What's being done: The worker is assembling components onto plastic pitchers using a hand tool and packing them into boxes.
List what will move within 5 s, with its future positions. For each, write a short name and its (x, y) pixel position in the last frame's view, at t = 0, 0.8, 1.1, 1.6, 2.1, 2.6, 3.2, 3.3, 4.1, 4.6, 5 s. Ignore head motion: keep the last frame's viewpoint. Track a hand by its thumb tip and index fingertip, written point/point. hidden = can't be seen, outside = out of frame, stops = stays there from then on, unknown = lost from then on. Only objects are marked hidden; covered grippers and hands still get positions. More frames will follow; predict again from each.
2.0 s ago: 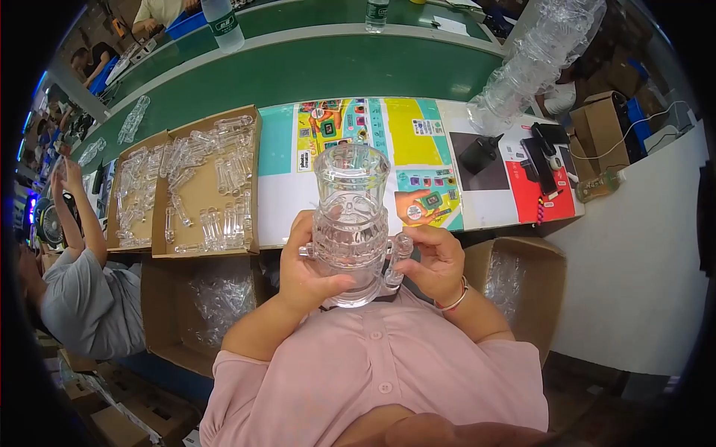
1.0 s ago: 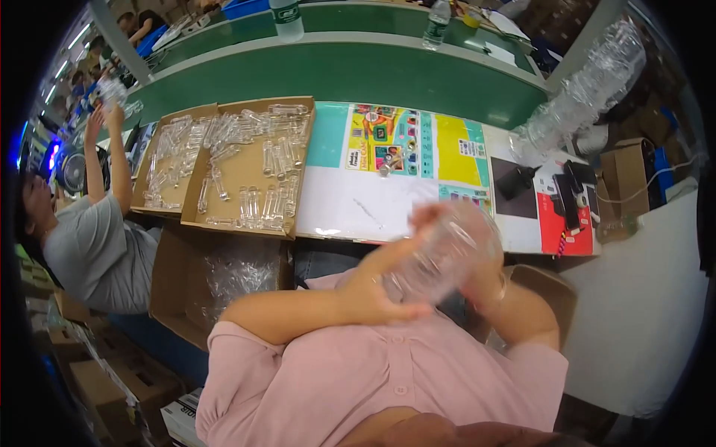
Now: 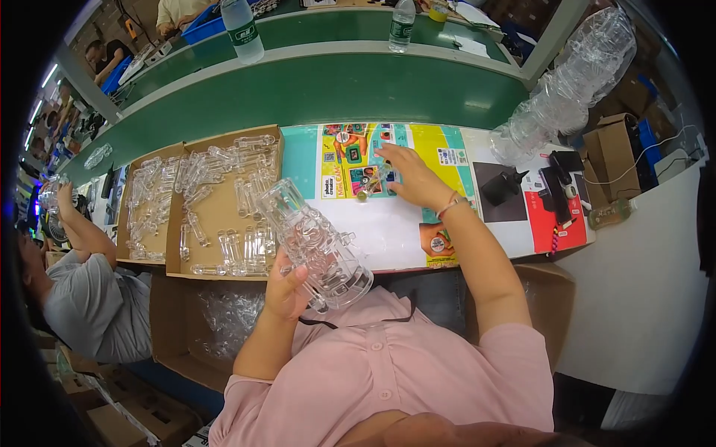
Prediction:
clear plastic pitcher: (315, 246) (355, 261) (364, 271) (380, 289) (426, 378) (376, 254) (370, 114) (353, 86) (298, 90) stops
clear plastic handle: hidden (418, 270) (417, 287) (432, 311) (434, 290) (435, 271) hidden hidden hidden hidden hidden
left hand: (301, 267)/(302, 226) (359, 315)/(343, 241) (365, 325)/(351, 248) (368, 339)/(372, 267) (391, 388)/(420, 347) (383, 301)/(370, 230) (364, 143)/(352, 108) (343, 91)/(335, 79) (410, 138)/(401, 130) (611, 358)/(620, 330) (590, 346)/(593, 335)
right hand: (388, 180)/(384, 151) (425, 269)/(408, 235) (419, 299)/(408, 258) (470, 310)/(429, 237) (451, 351)/(399, 329) (462, 242)/(440, 225) (493, 283)/(494, 272) (504, 296)/(505, 287) (469, 374)/(478, 381) (449, 377)/(448, 377) (498, 364)/(483, 365)

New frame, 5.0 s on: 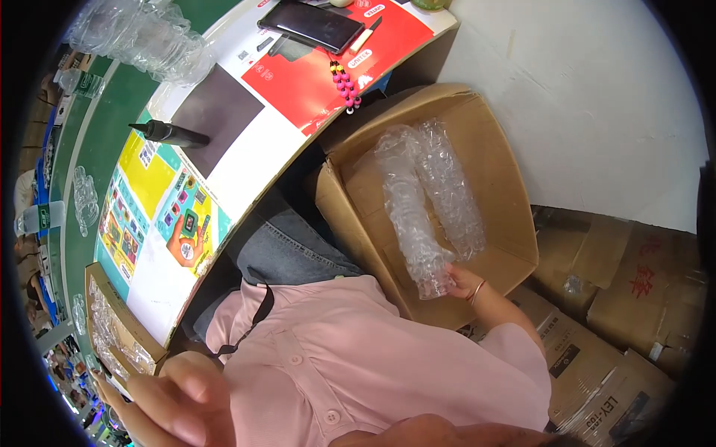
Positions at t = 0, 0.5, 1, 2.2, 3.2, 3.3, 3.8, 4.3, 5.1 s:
clear plastic pitcher: hidden hidden hidden (63, 291) (54, 320) stops
clear plastic bag: hidden hidden hidden hidden (83, 402) (132, 395) (204, 393) hidden hidden
clear plastic bag: hidden hidden hidden hidden hidden hidden hidden (59, 338) (86, 244)
left hand: outside (368, 267)/(388, 234) (344, 254)/(362, 241) (148, 262)/(122, 232) unknown
right hand: (438, 260)/(423, 268) (422, 185)/(408, 191) (411, 149)/(397, 146) unknown

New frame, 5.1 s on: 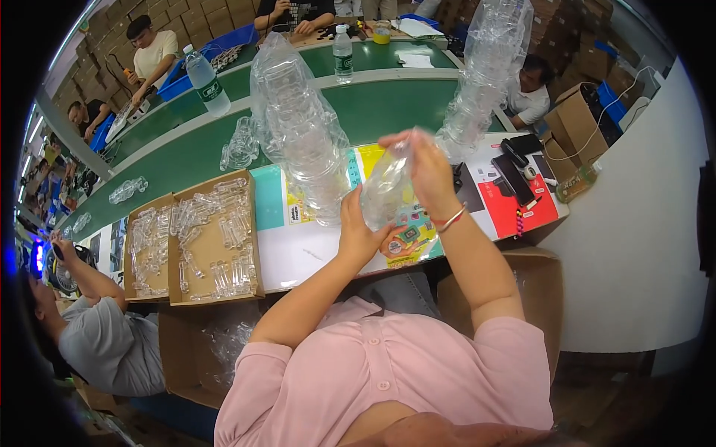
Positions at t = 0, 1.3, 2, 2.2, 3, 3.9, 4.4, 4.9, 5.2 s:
clear plastic pitcher: (288, 95) hidden (269, 216) stops
clear plastic pitcher: (310, 151) (310, 151) (310, 151) (310, 151) (310, 161) (383, 158) (323, 158) stops
clear plastic bag: (392, 173) (445, 233) hidden hidden hidden hidden hidden hidden hidden
clear plastic bag: (285, 84) hidden (261, 193) (218, 166) (230, 355) hidden hidden hidden hidden
clear plastic bag: hidden (310, 138) (317, 135) (333, 94) (242, 359) hidden hidden hidden hidden
clear plastic bag: hidden hidden hidden hidden (324, 200) (317, 166) (218, 317) (243, 347) hidden
right hand: (417, 134)/(393, 138) (400, 182)/(407, 143) (313, 108)/(316, 88) (295, 15)/(302, 12) (300, 152)/(299, 117) (408, 144)/(386, 140) (328, 154)/(333, 135) (329, 188)/(328, 165) (343, 184)/(308, 185)

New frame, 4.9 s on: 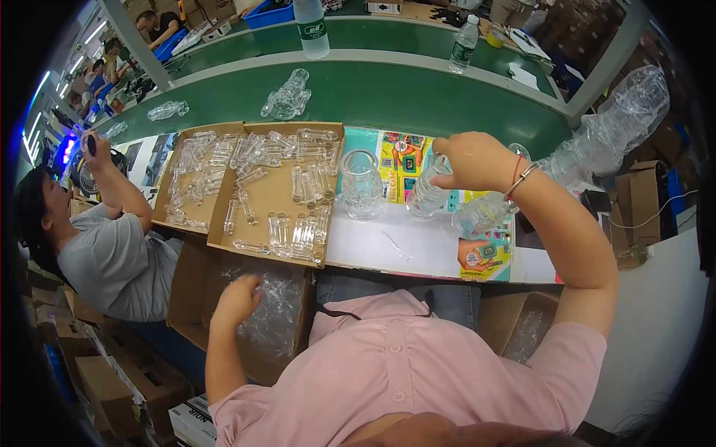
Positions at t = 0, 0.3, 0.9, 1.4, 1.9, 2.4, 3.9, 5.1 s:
clear plastic pitcher: (360, 183) (360, 183) (375, 162) stops
clear plastic pitcher: (512, 156) (512, 156) (512, 156) (512, 156) (509, 172) (502, 170) stops
clear plastic pitcher: (432, 188) (428, 187) (436, 168) (443, 166) stops
left hand: (259, 294)/(259, 284) (325, 197)/(357, 176) (394, 152)/(365, 124) (377, 170)/(381, 112) (321, 220)/(318, 187) (305, 290)/(304, 282) (373, 287)/(376, 281) (388, 281)/(388, 277)
right hand: (442, 181)/(446, 156) (457, 182)/(424, 170) (451, 166)/(438, 137) (495, 159)/(498, 131) (512, 173)/(505, 145) (501, 208)/(519, 166) (484, 267)/(492, 255) (430, 288)/(431, 284)

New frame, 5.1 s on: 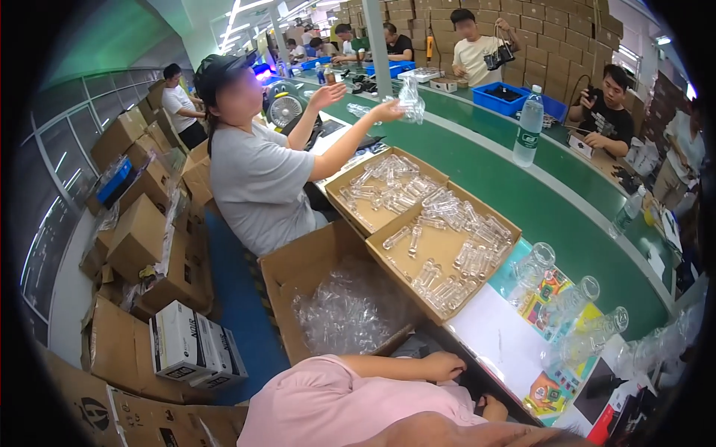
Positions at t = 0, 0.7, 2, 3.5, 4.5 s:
left hand: (460, 372)/(463, 369) (445, 394)/(458, 387) (448, 381)/(462, 374) (388, 208)/(391, 203) (474, 328)/(480, 317)
right hand: (481, 401)/(484, 399) (475, 394)/(478, 390) (605, 358)/(624, 339) (510, 398)/(512, 391) (590, 388)/(609, 387)

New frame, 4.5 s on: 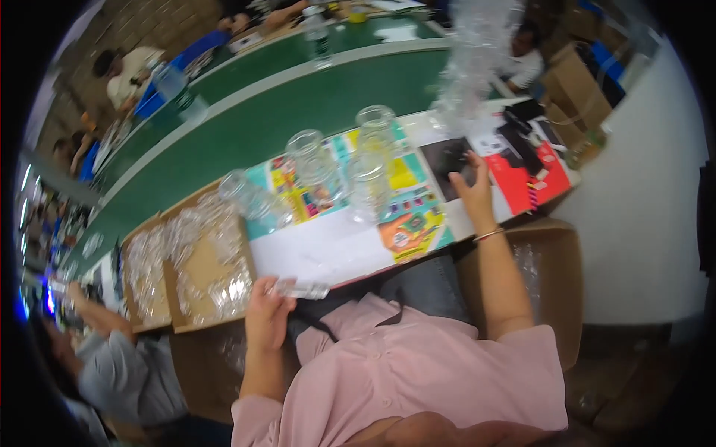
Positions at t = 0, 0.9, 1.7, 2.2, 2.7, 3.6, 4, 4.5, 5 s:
clear plastic handle: (300, 291) (324, 251) (309, 273) (320, 284) (313, 283) (314, 284) (311, 290) (319, 306) (304, 316)
black glue bottle: (459, 168) (448, 244) (399, 200) (366, 251) (336, 294) (333, 296) (342, 331) (338, 359) (345, 366)
left hand: (277, 293)/(275, 275) (325, 262)/(313, 241) (310, 296)/(293, 274) (317, 310)/(299, 289) (313, 312)/(290, 291) (313, 313)/(292, 297) (312, 315)/(295, 299) (320, 319)/(301, 297) (315, 333)/(300, 302)
right hand: (453, 175)/(471, 153) (441, 266)/(451, 232) (442, 205)/(414, 179) (408, 222)/(379, 194) (357, 303)/(355, 248) (355, 302)/(353, 249) (366, 356)/(365, 305) (368, 391)/(369, 351) (364, 375)/(368, 367)

